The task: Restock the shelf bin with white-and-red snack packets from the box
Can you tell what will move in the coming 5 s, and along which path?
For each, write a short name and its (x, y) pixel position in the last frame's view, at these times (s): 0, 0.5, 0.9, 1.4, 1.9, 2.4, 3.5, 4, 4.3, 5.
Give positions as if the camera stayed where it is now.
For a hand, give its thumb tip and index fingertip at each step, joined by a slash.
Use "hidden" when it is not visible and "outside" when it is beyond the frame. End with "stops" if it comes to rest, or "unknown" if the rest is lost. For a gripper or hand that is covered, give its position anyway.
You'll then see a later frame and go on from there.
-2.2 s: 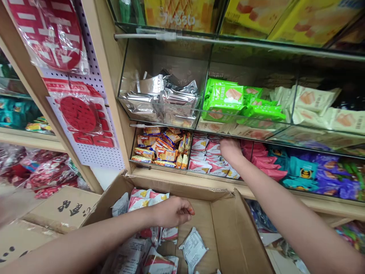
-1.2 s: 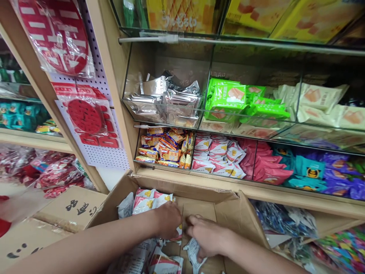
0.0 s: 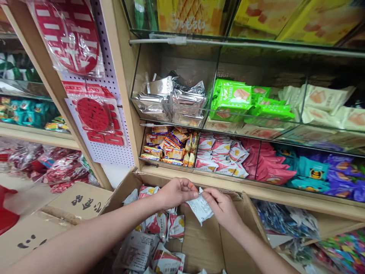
white-and-red snack packet: (201, 207) (206, 194) (197, 182) (199, 185) (204, 199) (211, 145) hidden hidden hidden hidden
white-and-red snack packet: (176, 227) (176, 227) (176, 227) (176, 227) (176, 227) (176, 227) hidden (178, 237) (177, 240) (193, 216)
left hand: (202, 195)/(196, 192) (195, 174)/(200, 182) (199, 179)/(194, 174) (196, 177)/(196, 174) (202, 209)/(199, 187) (199, 204)/(203, 195) unknown
right hand: (204, 194)/(201, 197) (214, 188)/(210, 187) (215, 187)/(209, 180) (213, 184)/(207, 185) (203, 202)/(201, 180) (212, 144)/(214, 140) (187, 209)/(186, 211) (202, 226)/(199, 224) (201, 228)/(197, 225) (194, 215)/(189, 206)

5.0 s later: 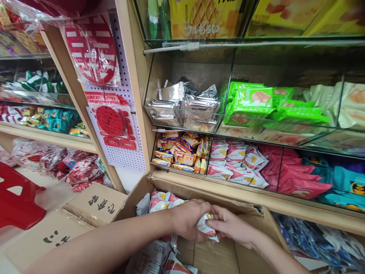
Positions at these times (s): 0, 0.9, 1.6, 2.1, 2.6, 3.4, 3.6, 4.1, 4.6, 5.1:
white-and-red snack packet: (208, 227) (215, 195) (247, 155) hidden hidden hidden hidden hidden hidden hidden
white-and-red snack packet: hidden hidden hidden hidden hidden (220, 212) (218, 206) (222, 211) (225, 153) (218, 153)
white-and-red snack packet: hidden hidden hidden hidden hidden (205, 270) (205, 270) (205, 270) (205, 270) (202, 256)
left hand: (206, 243)/(214, 215) (212, 193)/(208, 192) (209, 198)/(209, 190) (206, 200)/(210, 195) (191, 261)/(194, 256) (223, 215)/(220, 213) (221, 206)/(218, 203) (221, 216)/(225, 190) (214, 201)/(213, 194) (205, 249)/(209, 236)
right hand: (208, 226)/(202, 214) (223, 193)/(219, 190) (247, 160)/(252, 153) (247, 152)/(244, 153) outside/(208, 250) (224, 204)/(221, 196) (225, 195)/(224, 194) (225, 213)/(221, 203) (229, 154)/(230, 149) (223, 155)/(224, 148)

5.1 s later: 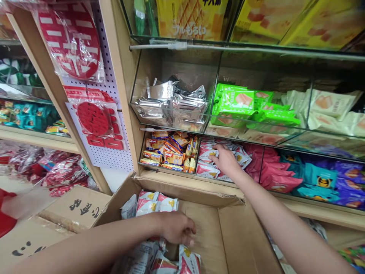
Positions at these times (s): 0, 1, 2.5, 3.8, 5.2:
white-and-red snack packet: (189, 260) (201, 197) (228, 161) hidden hidden
white-and-red snack packet: outside outside outside (203, 198) (211, 159)
left hand: (194, 252)/(198, 239) (200, 186)/(198, 185) (205, 250)/(213, 244) (201, 190)/(195, 189) (202, 209)/(204, 197)
right hand: (212, 156)/(213, 150) (210, 201)/(211, 201) (233, 158)/(229, 157) (207, 197)/(207, 186) (215, 154)/(219, 151)

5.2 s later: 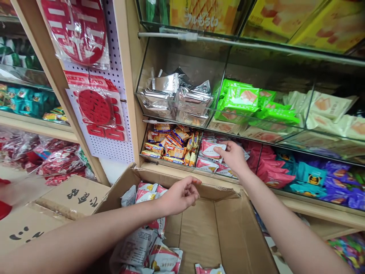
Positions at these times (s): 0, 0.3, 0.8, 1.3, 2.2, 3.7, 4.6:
white-and-red snack packet: (165, 258) (165, 258) (164, 258) (194, 204) (203, 197) hidden hidden
white-and-red snack packet: hidden hidden hidden hidden hidden (193, 226) (228, 178)
left hand: (200, 196)/(202, 186) (196, 242)/(205, 237) (167, 273)/(183, 266) (203, 198)/(196, 190) (207, 200)/(200, 180) (193, 219)/(191, 220) (203, 194)/(201, 178)
right hand: (214, 147)/(218, 145) (210, 147)/(213, 146) (214, 154)/(215, 148) (199, 204)/(198, 193) (210, 196)/(209, 191) (211, 177)/(210, 172) (230, 180)/(232, 170)

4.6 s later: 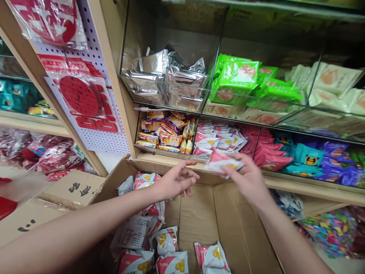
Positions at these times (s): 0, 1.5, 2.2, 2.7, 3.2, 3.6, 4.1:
white-and-red snack packet: (167, 241) (202, 195) (210, 183) (242, 179) (261, 200) (279, 166) (242, 139)
left hand: (198, 180)/(197, 165) (202, 194)/(198, 187) (206, 191)/(203, 178) (207, 174)/(211, 164) (246, 149)/(248, 140) (240, 147)/(236, 141) (237, 150)/(233, 143)
right hand: (225, 165)/(228, 155) (204, 195)/(203, 181) (210, 193)/(210, 178) (243, 180)/(251, 171) (263, 200)/(266, 186) (267, 169)/(268, 160) (242, 135)/(237, 135)

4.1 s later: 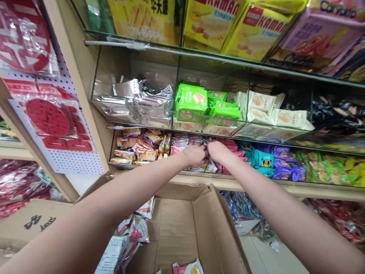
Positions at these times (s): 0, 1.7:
left hand: (209, 162)/(207, 155) (159, 269)/(173, 249)
right hand: (212, 148)/(209, 148) outside

